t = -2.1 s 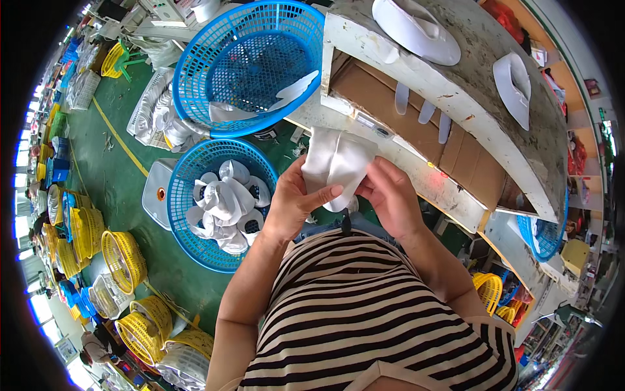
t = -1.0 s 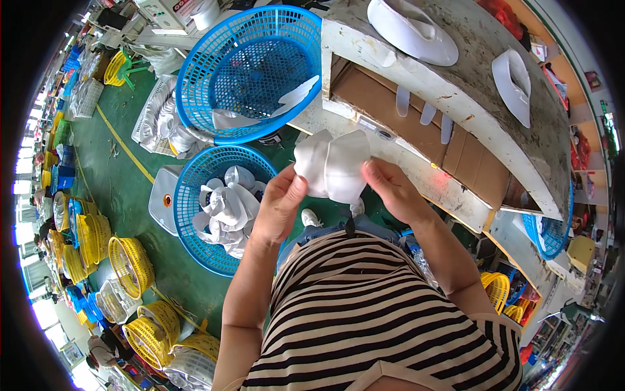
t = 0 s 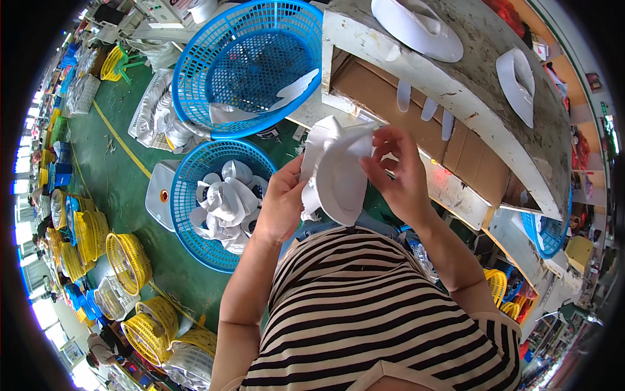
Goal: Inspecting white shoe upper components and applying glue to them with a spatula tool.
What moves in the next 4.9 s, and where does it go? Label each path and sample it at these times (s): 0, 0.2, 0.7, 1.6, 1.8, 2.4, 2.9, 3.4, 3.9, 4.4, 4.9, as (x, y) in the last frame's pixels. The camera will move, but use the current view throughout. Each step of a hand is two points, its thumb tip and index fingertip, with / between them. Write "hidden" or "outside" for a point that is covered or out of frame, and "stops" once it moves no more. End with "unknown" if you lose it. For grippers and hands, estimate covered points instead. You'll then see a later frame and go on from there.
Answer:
white satin shoe upper: (337, 171) (334, 176) (317, 195) (319, 162) (330, 167) (320, 167) (320, 166) (284, 162) (239, 214) (208, 236) (222, 233)
left hand: (319, 178)/(323, 153) (320, 183)/(323, 160) (328, 180)/(326, 164) (263, 147)/(279, 132) (306, 176)/(312, 152) (306, 188)/(317, 163) (309, 169)/(322, 158) (303, 178)/(296, 174) (221, 217)/(231, 205) (221, 245)/(215, 242) (218, 242)/(213, 237)
right hand: (364, 160)/(375, 134) (362, 152)/(370, 130) (340, 165)/(339, 149) (365, 152)/(363, 137) (362, 154)/(356, 142) (330, 199)/(329, 149) (328, 192)/(329, 150) (328, 201)/(326, 139) (339, 202)/(339, 187) (322, 184)/(321, 175) (225, 125)/(231, 115)

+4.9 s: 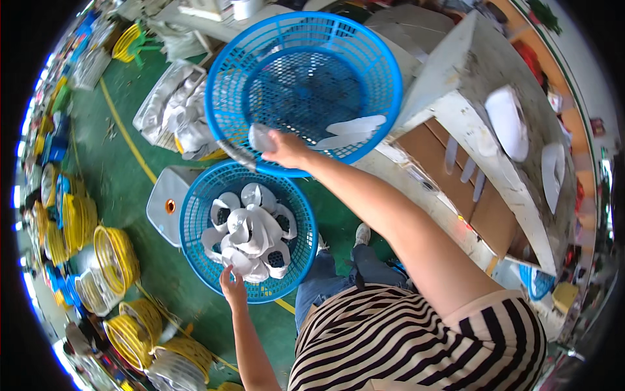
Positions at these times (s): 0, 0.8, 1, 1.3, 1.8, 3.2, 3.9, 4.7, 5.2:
white satin shoe upper: (262, 138) (289, 200) (301, 210) (319, 210) (333, 217) (409, 253) (400, 261) (394, 258) (382, 267)
bunch of flat white strips: (352, 131) (309, 145) (321, 155) (328, 153) (341, 144) (315, 149) stops
left hand: (238, 273)/(231, 266) (262, 172)/(289, 175) (299, 166)/(314, 178) (313, 163)/(321, 172) (327, 161)/(338, 169) (406, 257)/(402, 249) (410, 259)/(401, 259) (395, 252)/(396, 247) (383, 262)/(381, 259)
right hand: (265, 153)/(272, 141) (318, 221)/(310, 215) (325, 234)/(319, 227) (343, 234)/(342, 225) (358, 241)/(352, 238) (418, 258)/(414, 252) (416, 261)/(420, 259) (440, 228)/(430, 226) (436, 144)/(445, 140)

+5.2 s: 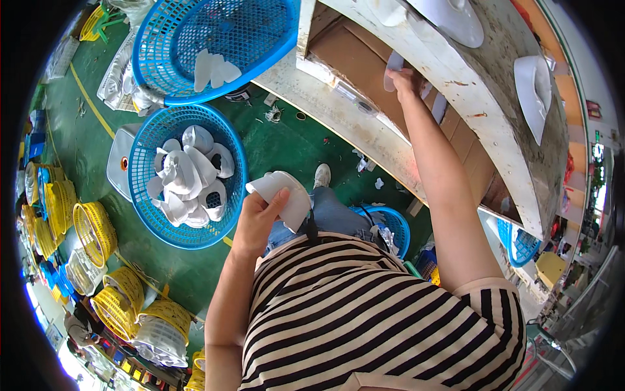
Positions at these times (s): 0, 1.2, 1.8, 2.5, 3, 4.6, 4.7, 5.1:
white satin shoe upper: (284, 196) (289, 172) (292, 174) (307, 166) (308, 172) (316, 195) (313, 193) (312, 191)
white heel stiffener strip: (393, 71) (313, 179) (308, 183) (291, 162) (301, 164) hidden hidden hidden
left hand: (284, 190)/(292, 188) (283, 150)/(313, 162) (274, 146)/(318, 165) (301, 155)/(303, 152) (309, 162)/(316, 157) (328, 217)/(334, 196) (326, 213)/(331, 189) (310, 181)/(321, 181)
right hand: (386, 68)/(399, 65) (326, 203)/(321, 147) (322, 207)/(316, 145) (311, 209)/(316, 207) (321, 207)/(333, 204) (347, 149)/(330, 158) (345, 155)/(333, 163) (330, 180)/(336, 187)

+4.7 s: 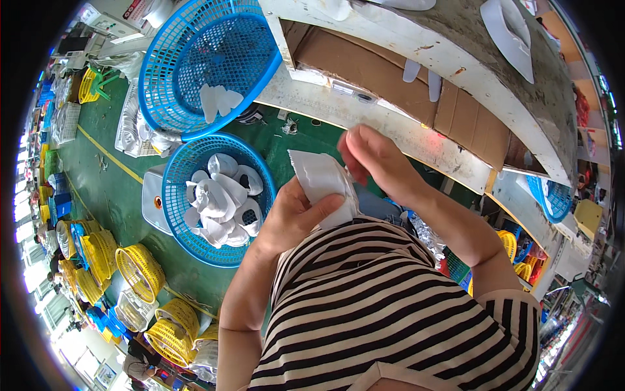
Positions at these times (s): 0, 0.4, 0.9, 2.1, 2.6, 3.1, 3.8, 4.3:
white satin shoe upper: (325, 186) (324, 184) (328, 172) (334, 154) (342, 180) (334, 170) (289, 159) (314, 155)
left hand: (340, 201)/(342, 179) (319, 175)/(332, 174) (292, 157)/(319, 157) (303, 144)/(321, 145) (293, 189)/(330, 196) (291, 176)/(323, 182) (287, 164)/(307, 155) (277, 158)/(301, 143)
right hand: (343, 144)/(338, 155) (336, 170)/(346, 176) (344, 154)/(348, 159) (362, 119)/(358, 128) (357, 119)/(351, 130) (361, 118)/(354, 125) (328, 153)/(329, 148) (349, 125)/(342, 128)

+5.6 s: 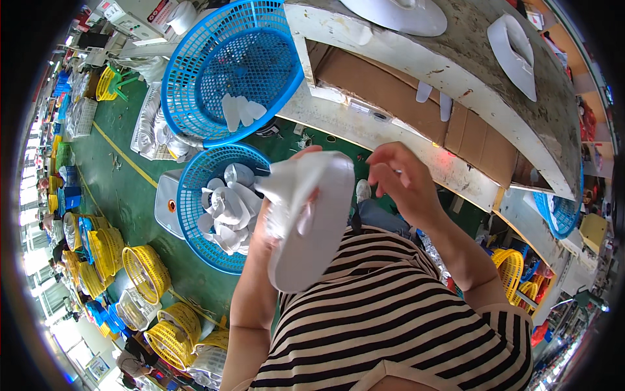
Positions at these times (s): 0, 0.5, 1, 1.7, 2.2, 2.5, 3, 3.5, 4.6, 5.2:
white satin shoe upper: (308, 217) (325, 232) (331, 242) (298, 199) (321, 203) (343, 231) (331, 237) (320, 250) (275, 223) hidden
left hand: (318, 191)/(321, 155) (329, 201)/(331, 174) (336, 207)/(334, 178) (336, 200)/(324, 184) (340, 201)/(328, 182) (342, 205)/(334, 187) (337, 210)/(336, 196) (332, 210)/(330, 194) (261, 246)/(261, 240) (263, 220)/(261, 221)
right hand: (371, 176)/(367, 168) (355, 182)/(356, 194) (356, 199)/(348, 204) (363, 204)/(366, 205) (355, 205)/(366, 209) (354, 204)/(364, 199) (359, 204)/(363, 198) (357, 211)/(353, 198) (364, 193)/(359, 203) (506, 54)/(517, 51)

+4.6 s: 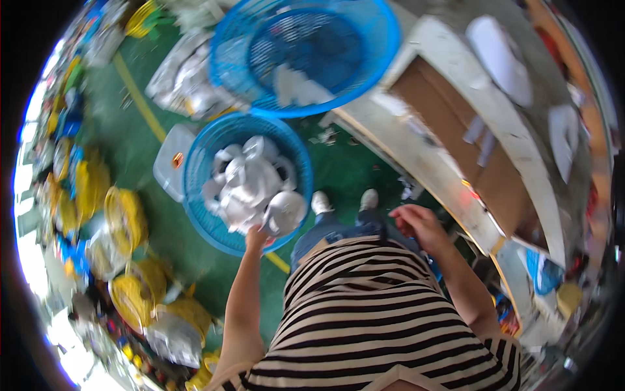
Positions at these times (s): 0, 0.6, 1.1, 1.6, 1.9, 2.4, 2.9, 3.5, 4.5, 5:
white satin shoe upper: (563, 139) (565, 127) (410, 204) (406, 188) (400, 192) (397, 194) (398, 195) (384, 201) (383, 195) (375, 208)
left hand: (264, 233)/(264, 226) (278, 207)/(274, 208) (377, 230)/(398, 202) (376, 205)/(391, 193) (381, 217)/(399, 209) (393, 218)/(401, 204) (402, 211)/(402, 196) (389, 206)/(389, 205) (390, 201)/(389, 197) (384, 211)/(383, 207)
right hand: (402, 209)/(393, 217) (559, 135)/(566, 135) (444, 239)/(447, 223) (427, 228)/(435, 203) (412, 235)/(414, 217) (420, 214)/(411, 203) (417, 213)/(413, 204) (411, 204)/(405, 199) (471, 211)/(469, 216) (479, 137)/(486, 134)

